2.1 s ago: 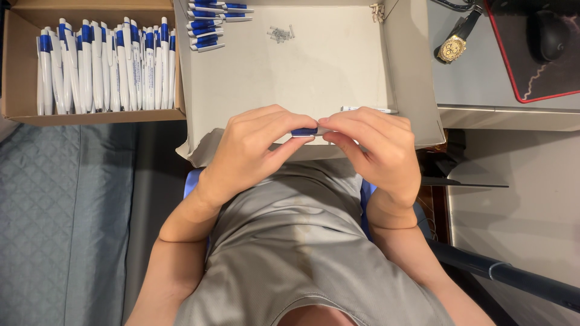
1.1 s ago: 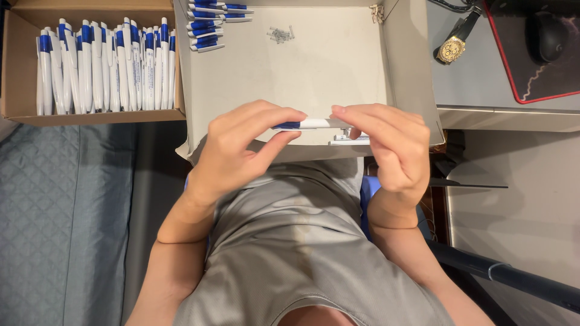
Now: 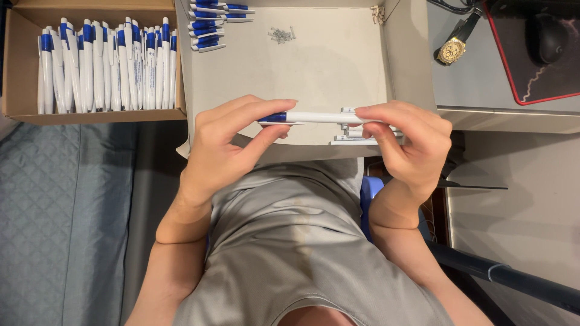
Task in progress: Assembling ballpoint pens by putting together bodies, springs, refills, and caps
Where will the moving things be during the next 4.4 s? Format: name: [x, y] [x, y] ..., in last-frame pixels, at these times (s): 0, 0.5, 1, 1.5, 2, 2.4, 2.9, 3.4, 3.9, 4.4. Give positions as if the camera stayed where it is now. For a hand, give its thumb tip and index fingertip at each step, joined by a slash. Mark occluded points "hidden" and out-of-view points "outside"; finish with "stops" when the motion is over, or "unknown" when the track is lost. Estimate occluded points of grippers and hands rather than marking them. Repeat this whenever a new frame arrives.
white ballpoint pen with blue cap: [319, 118] [320, 121] [323, 124] [324, 129] [323, 126] [320, 125] [322, 125] [322, 126] stops
left hand: [289, 125]/[292, 106] [287, 129]/[295, 112] [285, 130]/[297, 117] [283, 131]/[301, 120] [294, 135]/[298, 122] [285, 129]/[286, 134] [289, 132]/[294, 126] [294, 136]/[298, 122] stops
right hand: [369, 117]/[362, 112] [372, 116]/[361, 114] [378, 117]/[360, 117] [389, 123]/[377, 147] [381, 131]/[370, 118] [360, 121]/[365, 119] [362, 117]/[363, 115] [371, 122]/[363, 119] [379, 125]/[366, 134] [384, 125]/[380, 153]

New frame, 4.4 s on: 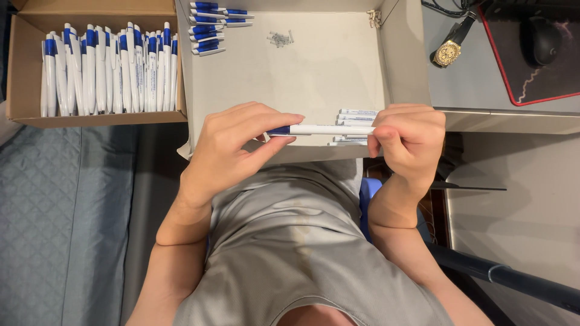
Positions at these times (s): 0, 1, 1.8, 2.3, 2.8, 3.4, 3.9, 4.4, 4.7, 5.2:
white ballpoint pen with blue cap: [324, 129] [321, 121] [320, 118] [321, 120] [322, 124] [324, 120] [323, 117] [324, 119] [324, 121] [150, 95]
left hand: [292, 133]/[300, 120] [285, 132]/[289, 118] [280, 125]/[286, 118] [281, 124]/[287, 116] [279, 125]/[291, 120] [289, 131]/[290, 118] [286, 124]/[288, 115] [290, 125]/[290, 119] [287, 125]/[287, 119] [136, 82]/[88, 60]
right hand: [381, 125]/[378, 153] [364, 110]/[363, 109] [358, 109]/[364, 106] [365, 113]/[361, 118] [376, 116]/[377, 149] [369, 109]/[364, 114] [363, 105]/[364, 105] [366, 110]/[365, 116] [363, 111]/[360, 116] [401, 111]/[369, 96]

